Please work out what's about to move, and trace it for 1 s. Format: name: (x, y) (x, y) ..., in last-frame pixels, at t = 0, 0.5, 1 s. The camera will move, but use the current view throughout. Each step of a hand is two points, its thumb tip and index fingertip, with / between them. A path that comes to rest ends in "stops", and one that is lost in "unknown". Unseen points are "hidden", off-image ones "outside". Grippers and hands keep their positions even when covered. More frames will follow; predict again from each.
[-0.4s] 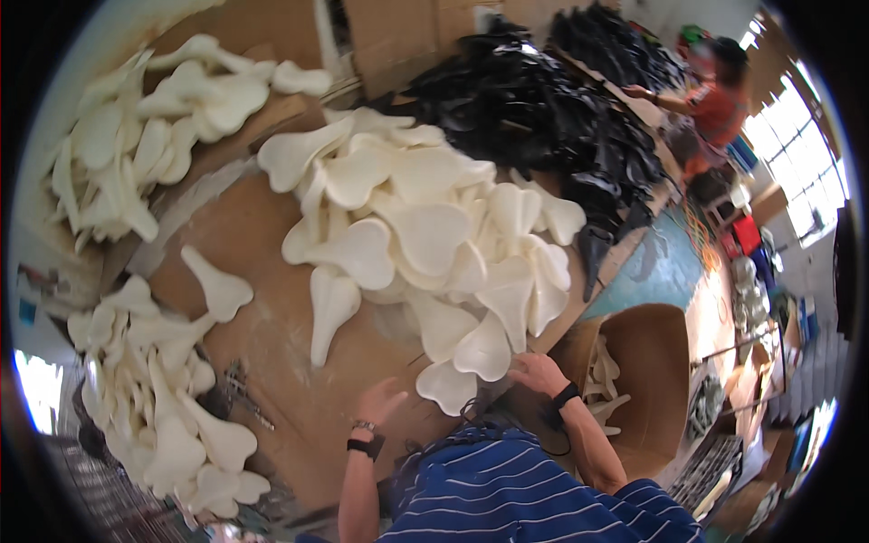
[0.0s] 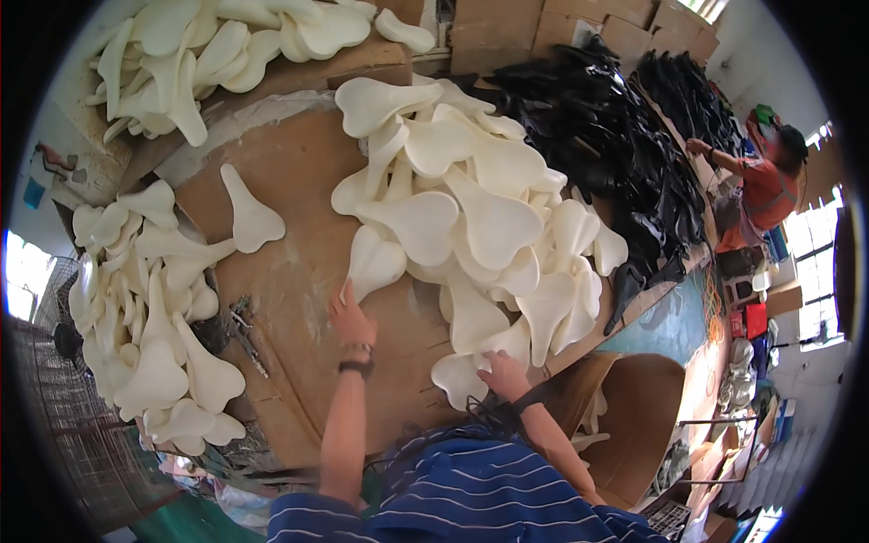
white foam bicycle saddle pad: (372, 263) (402, 324) (487, 335)
left hand: (369, 310)/(349, 284) (387, 359)/(390, 357) (457, 327)/(446, 308)
right hand: (480, 373)/(486, 357) (506, 369)/(517, 355) (544, 347)/(560, 338)

